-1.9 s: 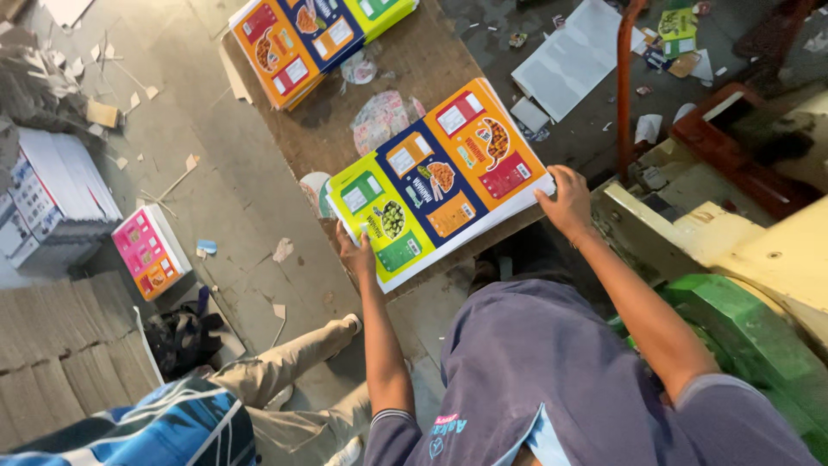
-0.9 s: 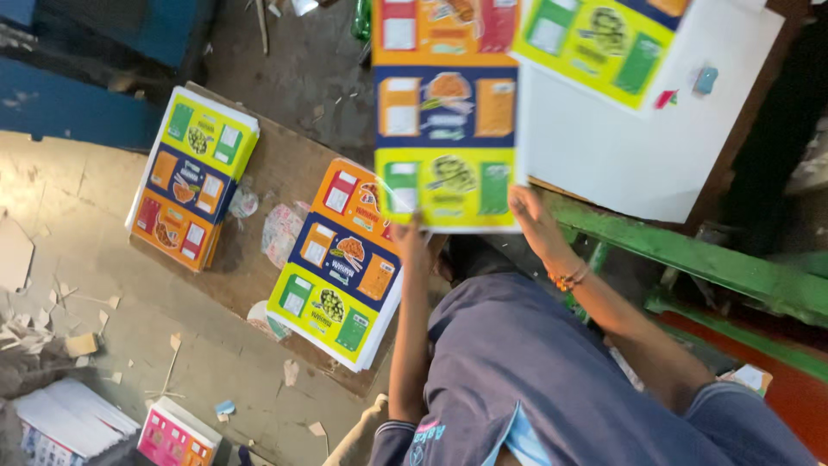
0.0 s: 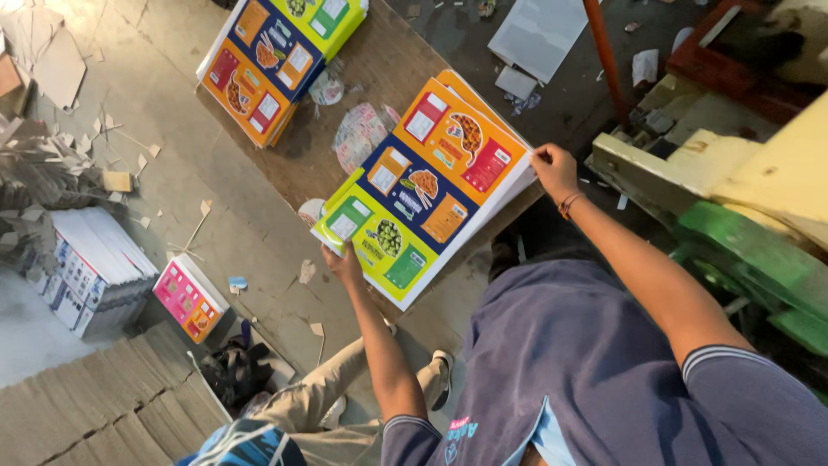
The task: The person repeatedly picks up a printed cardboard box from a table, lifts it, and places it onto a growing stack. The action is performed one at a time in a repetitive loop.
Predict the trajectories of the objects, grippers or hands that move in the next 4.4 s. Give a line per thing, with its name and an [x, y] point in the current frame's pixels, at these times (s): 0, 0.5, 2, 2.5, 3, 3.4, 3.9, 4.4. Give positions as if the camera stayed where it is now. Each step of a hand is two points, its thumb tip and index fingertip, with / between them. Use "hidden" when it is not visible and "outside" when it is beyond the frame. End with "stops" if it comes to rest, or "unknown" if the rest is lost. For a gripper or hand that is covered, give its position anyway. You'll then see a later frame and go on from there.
printed cardboard sheet: hidden hidden [443, 164] [419, 173] [428, 180] [453, 187] [453, 187] hidden
printed cardboard sheet: hidden hidden hidden hidden hidden outside [643, 48] [436, 176]
left hand: [346, 228]/[322, 225] [342, 212]/[300, 212] [357, 228]/[329, 222] [390, 253]/[345, 262] [421, 279]/[369, 269] [404, 290]/[358, 268] [506, 163]/[491, 142] [363, 247]/[339, 245]
right hand: [525, 148]/[527, 150] [534, 167]/[542, 169] [544, 144]/[552, 137] [520, 152]/[539, 118] [527, 176]/[529, 150] [727, 225]/[798, 190] [620, 191]/[594, 173] [533, 169]/[538, 160]

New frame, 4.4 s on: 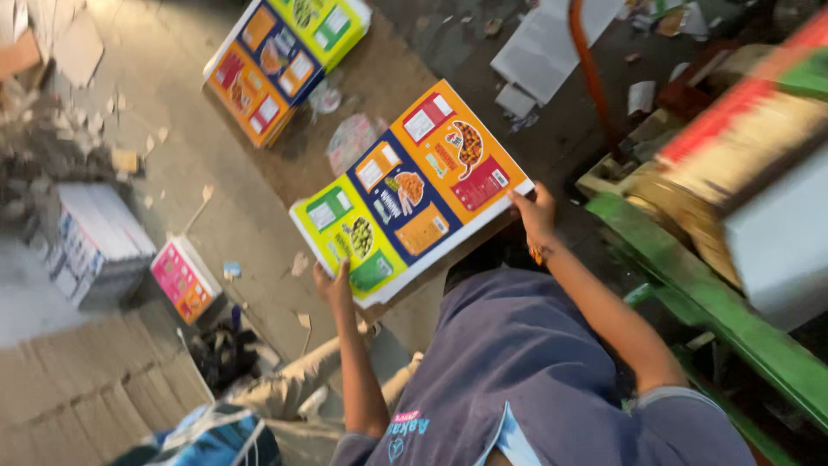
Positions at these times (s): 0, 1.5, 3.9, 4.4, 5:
printed cardboard sheet: hidden hidden hidden [510, 136] [410, 193]
left hand: [346, 251]/[325, 246] [546, 229]/[542, 205] [479, 210]/[464, 191] [433, 213]/[428, 204] [352, 245]/[310, 245]
right hand: [512, 191]/[518, 182] outside unknown

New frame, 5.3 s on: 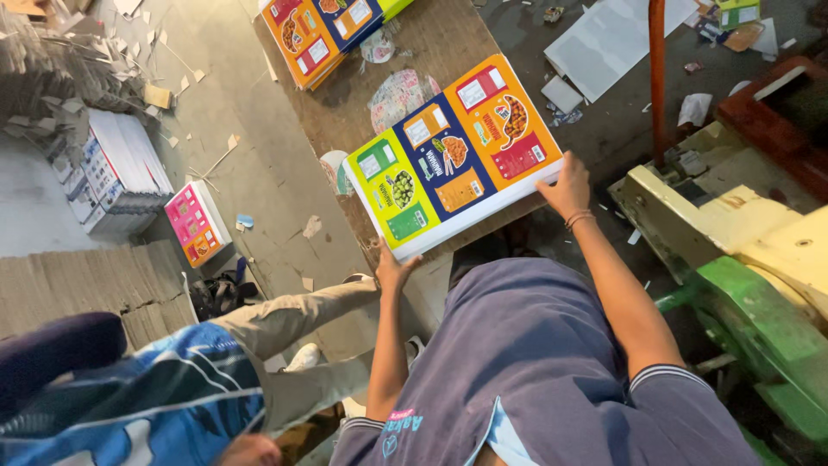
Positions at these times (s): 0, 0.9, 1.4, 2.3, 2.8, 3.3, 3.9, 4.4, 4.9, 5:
printed cardboard sheet: hidden hidden [664, 134] [448, 170] stops
printed cardboard sheet: hidden hidden outside hidden hidden outside [698, 155] [762, 244] [626, 274] [577, 277]
left hand: [426, 255]/[376, 229] [416, 263]/[377, 237] [553, 167]/[551, 149] [393, 195]/[352, 193] [418, 189]/[388, 182] [552, 202]/[551, 178] [600, 185]/[598, 170] [606, 205]/[617, 178] [500, 191]/[509, 164] [480, 206]/[468, 170]
right hand: [532, 176]/[569, 141] [724, 316]/[735, 259] [629, 189]/[604, 178] [536, 167]/[564, 146] [541, 173]/[568, 149] outside [674, 184]/[695, 167] [754, 224]/outside [628, 225]/[635, 214] [559, 213]/[563, 208]

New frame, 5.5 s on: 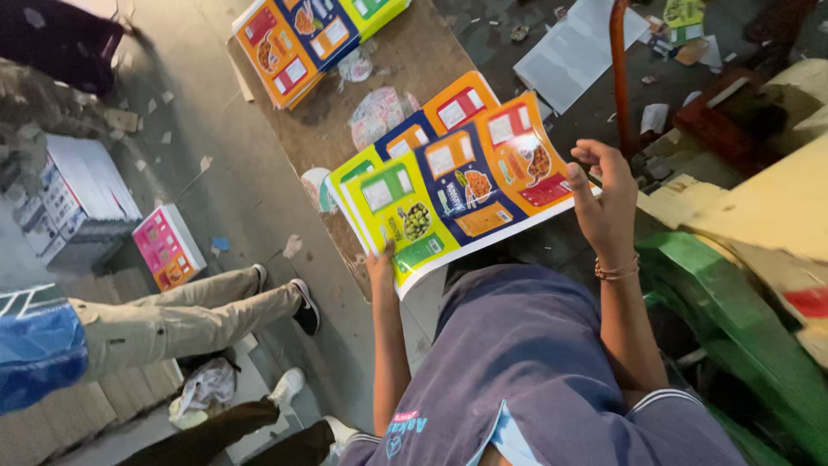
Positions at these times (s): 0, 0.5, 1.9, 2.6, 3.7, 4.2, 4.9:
printed cardboard sheet: [463, 188] [437, 173] [429, 177] [429, 177] hidden hidden hidden
printed cardboard sheet: hidden hidden hidden outside [449, 174] [430, 175] [430, 181]
left hand: [390, 236]/[387, 228] [366, 222]/[373, 219] [398, 273]/[370, 267] [527, 220]/[523, 195] [358, 193]/[339, 187] [351, 199]/[319, 197] [368, 206]/[337, 222]
right hand: [561, 174]/[573, 156] [517, 209]/[527, 195] [520, 192]/[535, 165] outside [546, 147]/[556, 139] [516, 172]/[540, 145] [529, 142]/[546, 150]

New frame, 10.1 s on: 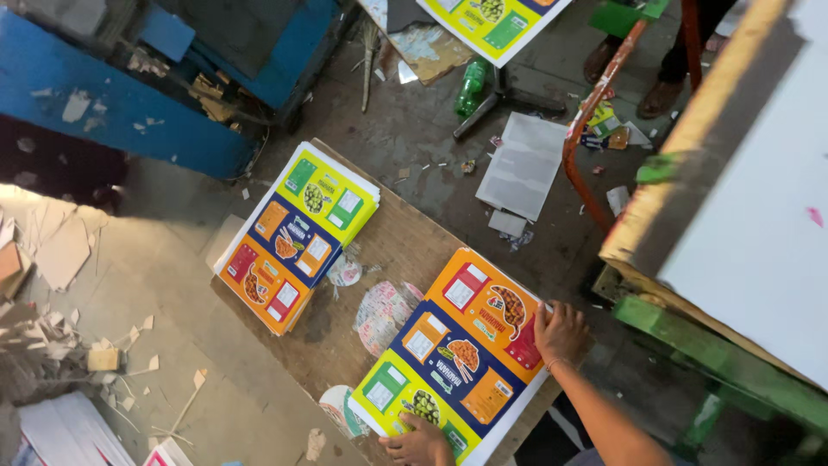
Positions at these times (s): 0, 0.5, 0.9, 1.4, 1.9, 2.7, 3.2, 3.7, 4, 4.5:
left hand: [395, 408]/[370, 441] [393, 405]/[366, 438] [394, 406]/[367, 438] [387, 399]/[361, 429] [489, 406]/[463, 397] outside outside outside outside/[422, 463] [454, 463]/outside
right hand: [539, 301]/[551, 301] [539, 301]/[550, 302] [538, 298]/[551, 301] [527, 299]/[543, 292] [635, 405]/[642, 377] [546, 317]/[544, 312] [544, 318]/[541, 315] [545, 319]/[543, 314] [541, 312]/[540, 310] [548, 313]/[546, 305]

